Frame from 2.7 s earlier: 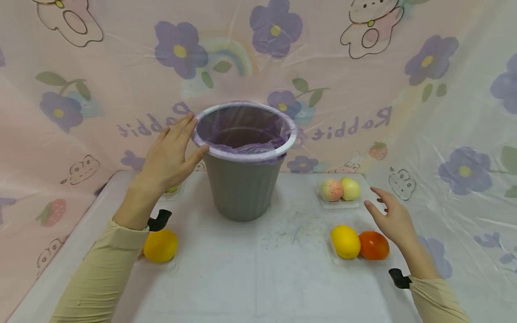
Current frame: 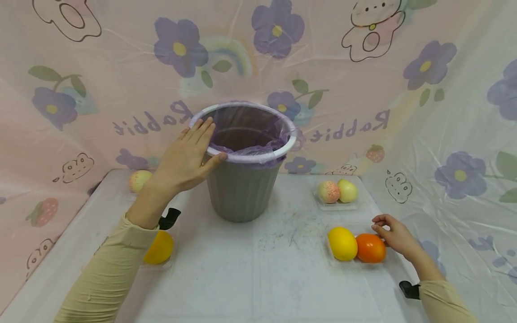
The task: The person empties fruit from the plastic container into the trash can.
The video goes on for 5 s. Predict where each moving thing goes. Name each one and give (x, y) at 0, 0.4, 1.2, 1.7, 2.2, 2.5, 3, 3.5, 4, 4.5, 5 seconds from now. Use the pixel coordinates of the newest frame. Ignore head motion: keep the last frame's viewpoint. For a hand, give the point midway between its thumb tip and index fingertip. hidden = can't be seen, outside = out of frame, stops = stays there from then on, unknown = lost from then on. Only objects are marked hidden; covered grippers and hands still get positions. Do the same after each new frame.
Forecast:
clear plastic container: (356, 249) (351, 245) (344, 211) (343, 183) (347, 150) (343, 129) (310, 107) (269, 102) (251, 110) stops
yellow lemon: (343, 244) (337, 239) (330, 202) (329, 176) (332, 141) (329, 121) (295, 101) (255, 99) (238, 108) (233, 121) hidden
orange-red persimmon: (371, 249) (366, 245) (358, 215) (359, 187) (363, 154) (360, 134) (327, 113) (285, 107) (265, 115) (261, 123) (221, 146)
right hand: (377, 226) (376, 223) (380, 197) (385, 170) (392, 138) (390, 117) (356, 91) (315, 82) (292, 85) (280, 94) (283, 91)

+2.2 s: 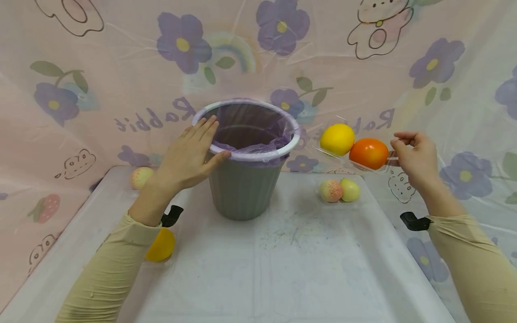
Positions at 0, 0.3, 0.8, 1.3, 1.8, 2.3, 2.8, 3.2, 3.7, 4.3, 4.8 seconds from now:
clear plastic container: (352, 149) (350, 128) (317, 105) (275, 99) (256, 107) (252, 112) (254, 109) (258, 105) (279, 89) (333, 120) (354, 164)
yellow lemon: (337, 140) (333, 119) (300, 99) (259, 96) (242, 105) (237, 119) hidden hidden hidden hidden hidden
orange-red persimmon: (368, 153) (366, 133) (333, 111) (289, 105) (269, 113) (264, 121) (224, 143) hidden hidden hidden hidden
right hand: (397, 138) (395, 116) (361, 89) (320, 80) (296, 83) (284, 91) (287, 89) (295, 84) (328, 75) (386, 106) (399, 148)

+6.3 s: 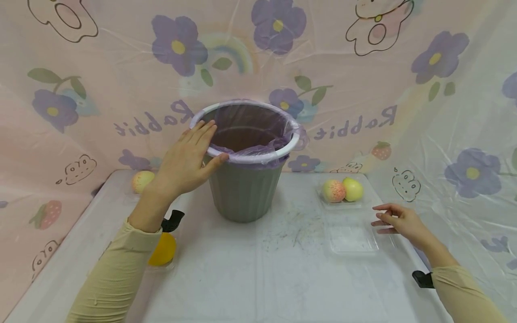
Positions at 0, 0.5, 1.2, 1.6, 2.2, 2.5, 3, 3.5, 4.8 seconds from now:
clear plastic container: (343, 196) (343, 196) (343, 196) (343, 196) (343, 196) (343, 196) (343, 196) (343, 196) (342, 186)
right hand: (379, 214) (380, 217) (378, 215) (390, 196) (381, 180) (374, 179) (369, 180) stops

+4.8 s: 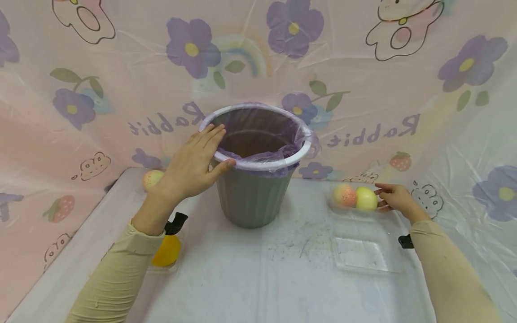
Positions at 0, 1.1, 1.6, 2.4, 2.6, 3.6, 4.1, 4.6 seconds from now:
clear plastic container: (355, 201) (359, 184) (363, 166) (354, 121) (340, 114) (272, 109) (263, 122) (261, 122)
pink speckled peach: (344, 196) (347, 180) (349, 163) (335, 119) (322, 113) (255, 115) (249, 132) (246, 136)
yellow-green apple: (366, 199) (374, 182) (380, 166) (373, 122) (359, 116) (288, 113) (278, 122) (275, 126)
right hand: (383, 189) (392, 166) (398, 149) (399, 104) (386, 95) (315, 82) (296, 86) (292, 93)

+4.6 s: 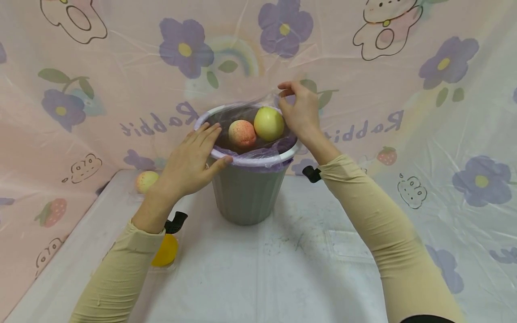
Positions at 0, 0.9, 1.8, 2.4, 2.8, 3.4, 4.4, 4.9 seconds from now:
clear plastic container: (255, 120) (252, 120) (272, 110) (305, 91) (341, 107) (372, 151) (345, 193) (340, 203)
yellow-green apple: (269, 124) (251, 137) hidden hidden hidden hidden hidden hidden
right hand: (285, 92) (277, 96) (299, 84) (344, 80) (382, 93) (411, 137) (376, 179) (372, 185)

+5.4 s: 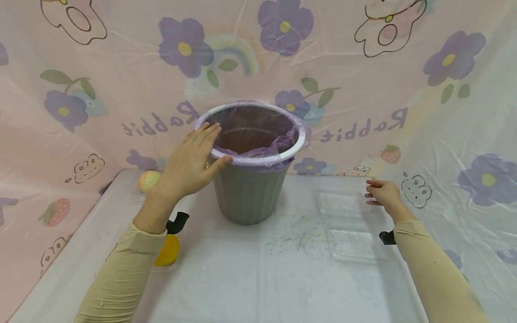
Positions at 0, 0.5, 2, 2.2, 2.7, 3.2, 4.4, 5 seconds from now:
clear plastic container: (342, 203) (340, 203) (330, 209) (330, 209) (330, 209) (330, 209) hidden hidden
right hand: (373, 186) (370, 188) (324, 133) (309, 128) (280, 132) unknown

